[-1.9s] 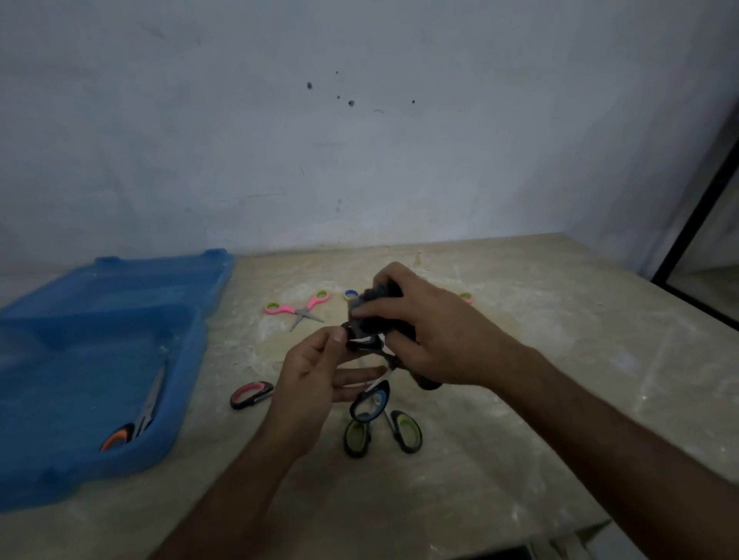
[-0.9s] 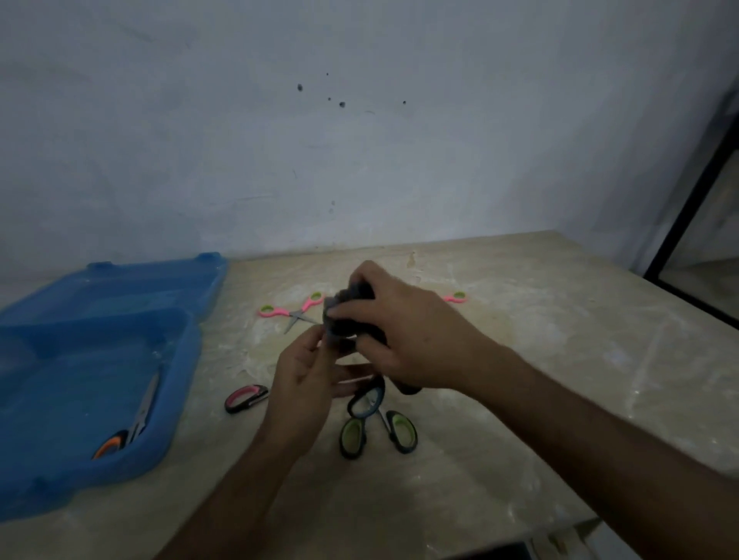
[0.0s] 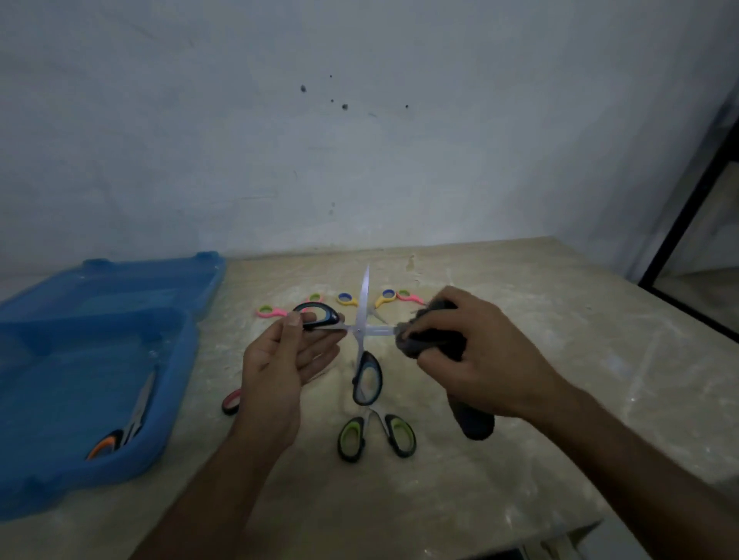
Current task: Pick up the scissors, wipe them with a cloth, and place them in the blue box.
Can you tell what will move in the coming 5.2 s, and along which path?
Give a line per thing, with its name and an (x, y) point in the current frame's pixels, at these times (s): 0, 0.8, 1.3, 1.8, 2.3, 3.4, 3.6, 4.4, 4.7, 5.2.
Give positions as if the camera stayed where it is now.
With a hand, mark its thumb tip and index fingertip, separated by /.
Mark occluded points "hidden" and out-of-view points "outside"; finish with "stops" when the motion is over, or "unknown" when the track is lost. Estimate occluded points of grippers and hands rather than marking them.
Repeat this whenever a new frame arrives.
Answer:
blue and black scissors: (360, 331) (381, 325) (216, 308) (58, 422) (69, 434) stops
pink and black scissors: (232, 402) (232, 402) (232, 402) (232, 402) (232, 402) (274, 407) (274, 406) (340, 291) (319, 269) (307, 297)
dark gray cloth: (445, 344) (420, 411) (428, 381) (429, 378) (429, 381) (429, 380) (428, 381) (383, 405) (390, 403) (359, 342)
left hand: (292, 316)/(321, 317) (352, 339)/(355, 317) (209, 324)/(213, 322) (46, 438)/(33, 453) (66, 450)/(14, 461) (274, 410)/(250, 407) (257, 412)/(244, 416) (308, 307)/(325, 301) (291, 299)/(313, 294) (294, 317)/(310, 309)
right hand: (418, 345)/(407, 340) (384, 351)/(382, 373) (405, 369)/(421, 370) (410, 378)/(424, 372) (409, 375)/(423, 371) (408, 371)/(419, 364) (408, 373)/(420, 364) (348, 334)/(346, 354) (350, 369)/(355, 351) (363, 327)/(343, 298)

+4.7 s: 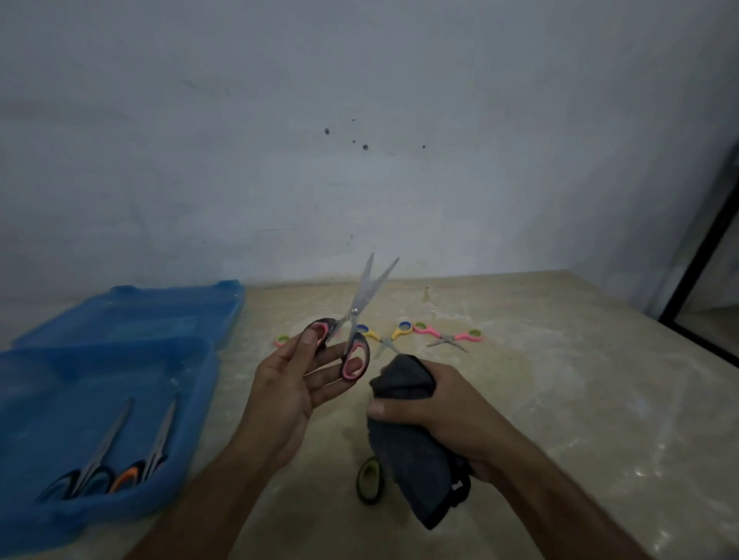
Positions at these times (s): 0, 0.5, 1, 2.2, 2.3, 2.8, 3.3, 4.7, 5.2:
pink and black scissors: (353, 314) (346, 337) (336, 336) (326, 355) (347, 386) (312, 359) (348, 342) (342, 348) (344, 351)
dark gray cloth: (412, 445) (380, 378) (382, 365) (358, 382) (350, 354) (339, 364) (363, 383) (408, 333) (413, 324)
left hand: (314, 334)/(335, 329) (316, 351)/(332, 343) (306, 347)/(323, 341) (312, 353)/(334, 350) (317, 356)/(339, 349) (308, 348)/(334, 344) (301, 347)/(329, 346) (296, 348)/(321, 348) (298, 350)/(324, 353)
right hand: (372, 407)/(376, 388) (384, 363)/(365, 333) (389, 377)/(367, 348) (364, 392)/(339, 363) (363, 362)/(338, 327) (356, 378)/(333, 338) (376, 391)/(347, 357) (410, 336)/(402, 310) (402, 327)/(402, 309)

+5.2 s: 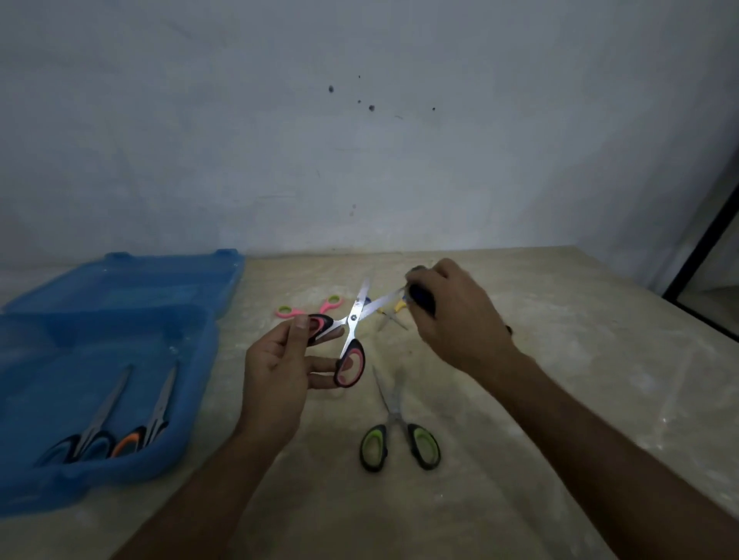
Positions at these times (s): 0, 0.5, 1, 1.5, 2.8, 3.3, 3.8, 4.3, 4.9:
pink and black scissors: (352, 319) (351, 317) (356, 329) (336, 334) (353, 331) (364, 297) (385, 297) (369, 307) (360, 330)
dark gray cloth: (421, 294) (418, 275) (388, 286) (358, 346) (364, 320) (410, 403) (454, 391) (437, 358) (374, 376)
left hand: (302, 319)/(329, 322) (300, 317)/(327, 318) (309, 322)/(333, 324) (314, 324)/(338, 325) (309, 322)/(333, 322) (311, 302)/(341, 304) (372, 353)/(399, 302) (334, 306)/(339, 297) (328, 327)/(339, 323)
right hand: (410, 298)/(410, 279) (407, 277)/(409, 267) (375, 287)/(375, 271) (345, 351)/(339, 327) (353, 325)/(352, 302) (360, 345)/(369, 367) (386, 327)/(389, 347) (416, 322)/(423, 316) (359, 387)/(344, 351)

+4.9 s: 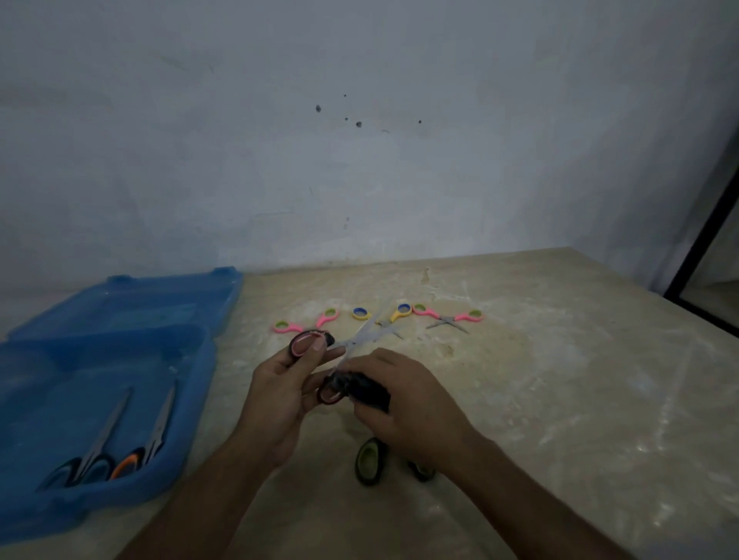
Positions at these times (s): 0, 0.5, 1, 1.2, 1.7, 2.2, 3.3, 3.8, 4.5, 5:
pink and black scissors: (352, 343) (340, 329) (336, 332) (328, 338) (328, 339) (327, 336) (324, 332) (327, 336) (302, 338) (339, 356)
dark gray cloth: (366, 389) (376, 367) (368, 349) (354, 349) (353, 353) (348, 349) (348, 350) (365, 325) (333, 340) (389, 284)
left hand: (320, 342)/(331, 337) (305, 338)/(318, 333) (300, 335)/(315, 328) (300, 337)/(315, 331) (299, 338)/(315, 331) (292, 336)/(307, 331) (287, 332)/(301, 328) (283, 328)/(305, 328) (273, 325)/(304, 319) (285, 331)/(317, 341)
right hand: (352, 401)/(336, 365) (345, 367)/(358, 363) (356, 365)/(349, 334) (346, 364)/(337, 331) (339, 364)/(336, 334) (336, 361)/(333, 331) (333, 359)/(337, 339) (350, 330)/(357, 298) (330, 357)/(318, 321) (390, 287)/(387, 275)

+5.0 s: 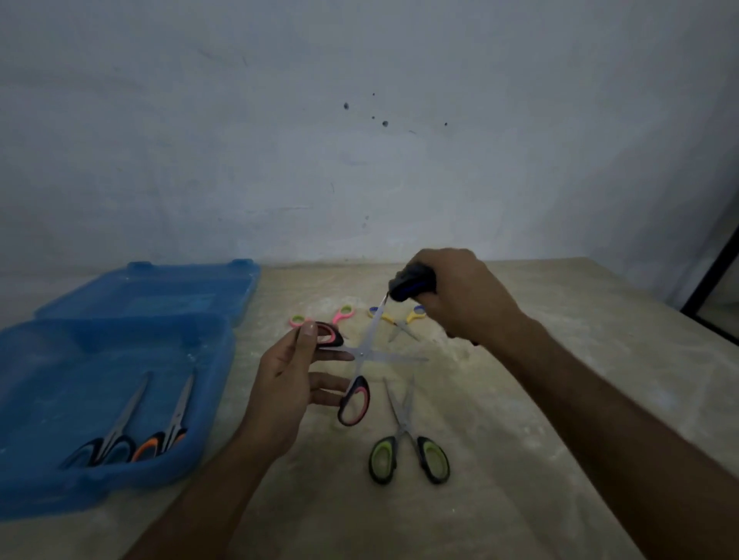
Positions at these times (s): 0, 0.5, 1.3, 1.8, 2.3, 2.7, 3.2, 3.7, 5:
pink and black scissors: (361, 353) (357, 369) (359, 366) (338, 357) (354, 315) (368, 295) (324, 310) (49, 396) (80, 419)
dark gray cloth: (413, 284) (429, 303) (384, 341) (363, 365) (419, 425) (406, 400) (385, 411) (287, 485) (461, 425)
left hand: (310, 325)/(339, 337) (314, 331)/(335, 349) (314, 331)/(335, 343) (305, 326)/(329, 339) (295, 307)/(324, 312) (341, 322)/(371, 317) (311, 327)/(322, 333) (33, 396)/(8, 420) (393, 465)/(370, 429)
right hand: (414, 287)/(411, 275) (417, 307)/(420, 294) (387, 350)/(371, 327) (372, 373)/(356, 344) (364, 379)/(380, 386) (368, 340)/(365, 346) (344, 348)/(355, 371) (245, 427)/(263, 447) (442, 435)/(453, 435)

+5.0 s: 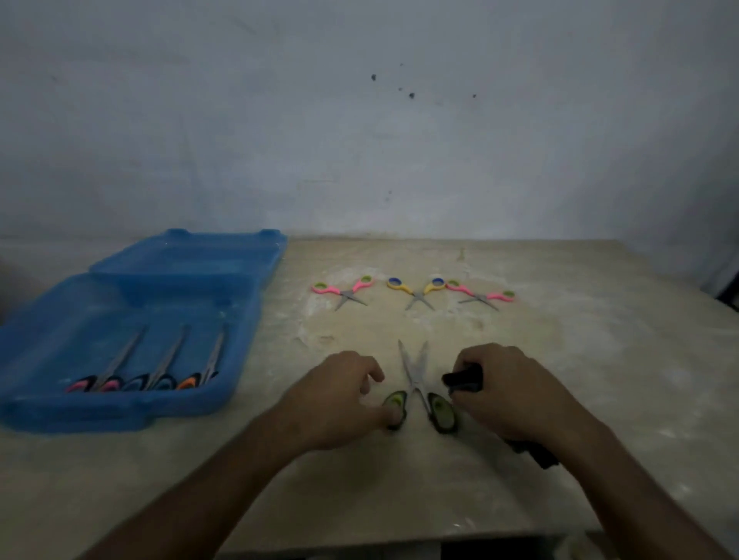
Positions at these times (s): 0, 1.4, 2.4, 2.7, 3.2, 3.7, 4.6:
green and black scissors: (416, 383) (419, 302) (419, 302) (414, 301) (425, 305) (428, 309) (417, 306)
dark gray cloth: (469, 381) (462, 369) (458, 309) (463, 313) (453, 311) (441, 320) (453, 306)
left hand: (403, 412)/(383, 382) (378, 308)/(394, 306) (374, 305)/(395, 305) (368, 302)/(388, 304) (376, 304)/(396, 305) (376, 306)/(396, 308) (369, 306)/(389, 307)
right hand: (450, 389)/(461, 390) (441, 352)/(452, 329) (447, 318)/(451, 281) (459, 318)/(459, 290) (451, 318)/(447, 290) (435, 328)/(433, 300) (450, 310)/(450, 291)

